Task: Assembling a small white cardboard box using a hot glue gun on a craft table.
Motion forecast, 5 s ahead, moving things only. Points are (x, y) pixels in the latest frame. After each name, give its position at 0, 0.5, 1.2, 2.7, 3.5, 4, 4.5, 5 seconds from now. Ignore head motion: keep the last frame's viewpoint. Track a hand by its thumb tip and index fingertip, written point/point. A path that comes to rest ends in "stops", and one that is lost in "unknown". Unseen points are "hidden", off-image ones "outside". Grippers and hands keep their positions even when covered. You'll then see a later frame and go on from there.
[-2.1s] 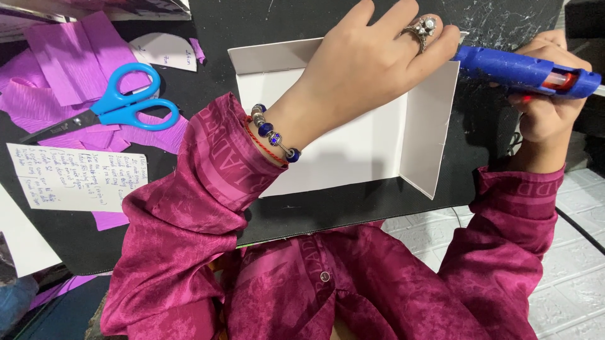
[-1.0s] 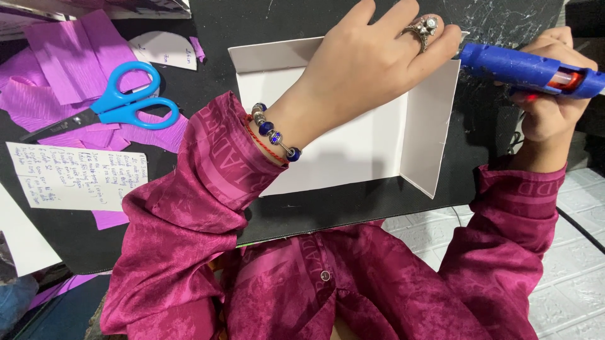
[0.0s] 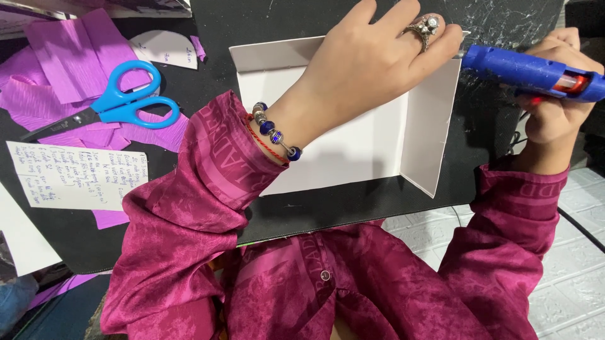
large blue hot glue gun: (535, 73) (535, 72) (540, 72) (532, 75) (542, 75) (546, 75) (543, 77) (529, 92)
right hand: (519, 91)/(519, 75) (519, 89)/(522, 74) (529, 103)/(526, 80) (520, 88)/(524, 78) (529, 91)/(530, 75) (535, 103)/(539, 76) (537, 106)/(551, 81) (534, 120)/(532, 86)

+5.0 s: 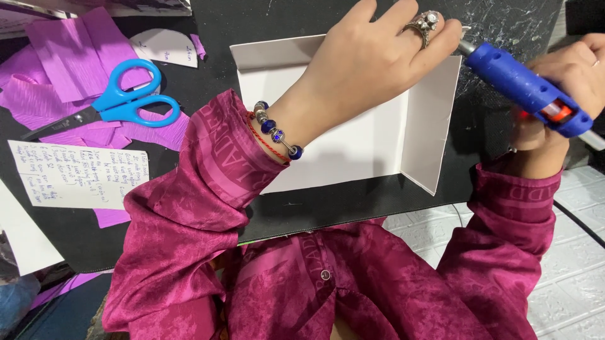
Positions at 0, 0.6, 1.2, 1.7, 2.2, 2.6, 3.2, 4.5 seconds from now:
large blue hot glue gun: (527, 89) (490, 91) (489, 88) (487, 88) (546, 125) (527, 100) (523, 93) (529, 93)
left hand: (422, 22)/(443, 25) (426, 28)/(435, 37) (421, 28)/(426, 45) (418, 29)/(431, 36) (407, 28)/(437, 30) (409, 27)/(443, 20) stops
right hand: (533, 117)/(531, 83) (493, 117)/(517, 86) (443, 123)/(449, 125) (496, 130)/(521, 84) (538, 96)/(540, 117) (519, 84)/(513, 104) (517, 79)/(510, 92) (516, 83)/(524, 93)

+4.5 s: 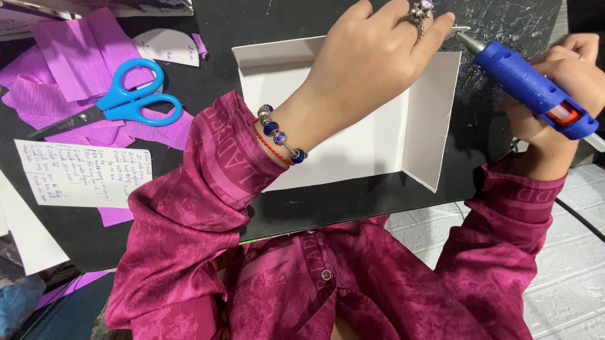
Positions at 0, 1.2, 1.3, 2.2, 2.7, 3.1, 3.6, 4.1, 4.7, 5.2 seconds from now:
large blue hot glue gun: (531, 87) (477, 91) stops
left hand: (412, 25)/(442, 18) (416, 28)/(443, 22) (413, 30)/(444, 23) (414, 40)/(440, 36) (407, 38)/(417, 60) (399, 41)/(406, 68) (389, 48)/(402, 65) (395, 46)/(407, 57) (385, 52)/(413, 48) (374, 61)/(407, 61)
right hand: (518, 77)/(526, 88) (440, 122)/(439, 104) (443, 121)/(442, 103) (444, 122)/(440, 96) (444, 122)/(441, 94) (444, 122)/(442, 93) (442, 122)/(441, 95) (442, 121)/(442, 94) (444, 122)/(441, 96) (442, 130)/(440, 103)

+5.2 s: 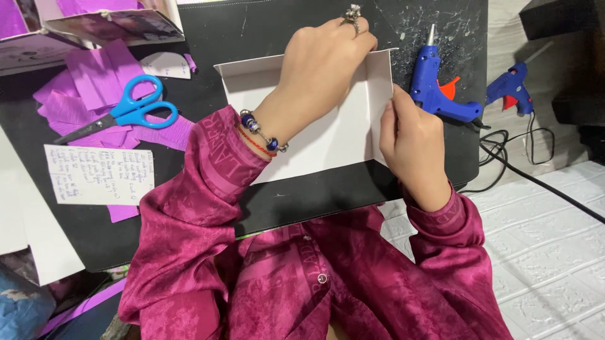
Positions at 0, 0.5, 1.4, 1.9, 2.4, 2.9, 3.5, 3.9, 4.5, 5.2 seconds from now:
white cardboard box: (310, 115) (307, 113) (310, 113) (308, 112) (318, 118) (331, 125) (329, 130) (311, 130) (301, 121) (300, 121)
left hand: (330, 59)/(356, 55) (341, 53)/(359, 47) (345, 53)/(361, 50) (351, 51)/(363, 47) unknown
right hand: (393, 107)/(387, 86) (391, 107)/(386, 88) (391, 105)/(386, 91) (390, 105)/(383, 87) (445, 159)/(413, 124) (429, 159)/(404, 91) (453, 140)/(408, 88) (435, 128)/(409, 85) (373, 106)/(383, 123) (375, 95)/(383, 117)

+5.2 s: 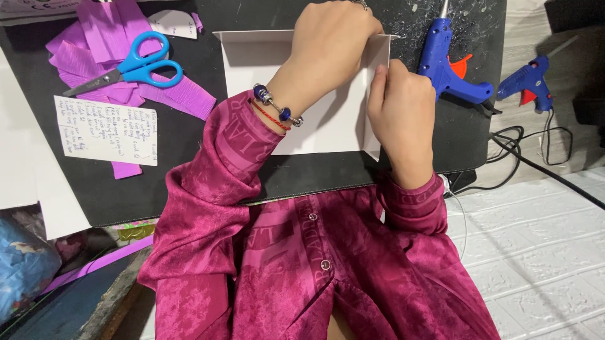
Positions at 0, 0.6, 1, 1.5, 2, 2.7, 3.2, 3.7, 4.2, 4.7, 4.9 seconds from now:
left hand: (344, 47)/(362, 52) (349, 46)/(360, 51) (346, 45)/(357, 51) (346, 45)/(356, 50) (340, 44)/(352, 51) (352, 42)/(365, 39) (346, 51)/(359, 40) (364, 63)/(359, 43) (391, 52)/(366, 42) stops

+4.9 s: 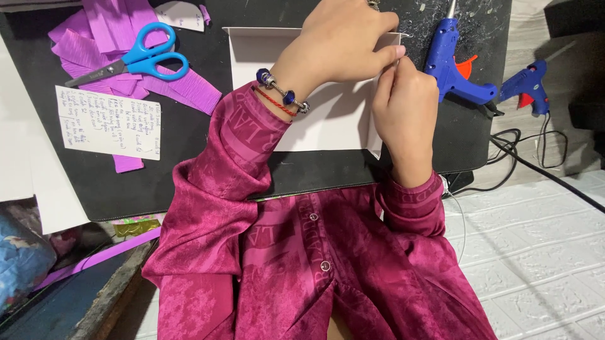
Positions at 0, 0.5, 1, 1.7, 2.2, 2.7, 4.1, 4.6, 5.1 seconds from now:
left hand: (399, 49)/(374, 43) (399, 48)/(376, 42) (399, 48)/(375, 42) (399, 47)/(373, 44) (398, 47)/(372, 46) (398, 48)/(373, 44) (417, 35)/(378, 27) (321, 195)/(311, 201) (289, 211)/(305, 200)
right hand: (393, 65)/(391, 82) (393, 65)/(391, 82) (393, 65)/(392, 82) (394, 65)/(392, 82) (393, 65)/(392, 82) (394, 66)/(391, 82) (495, 109)/(464, 100) (590, 152)/(563, 160) (422, 228)/(339, 227)

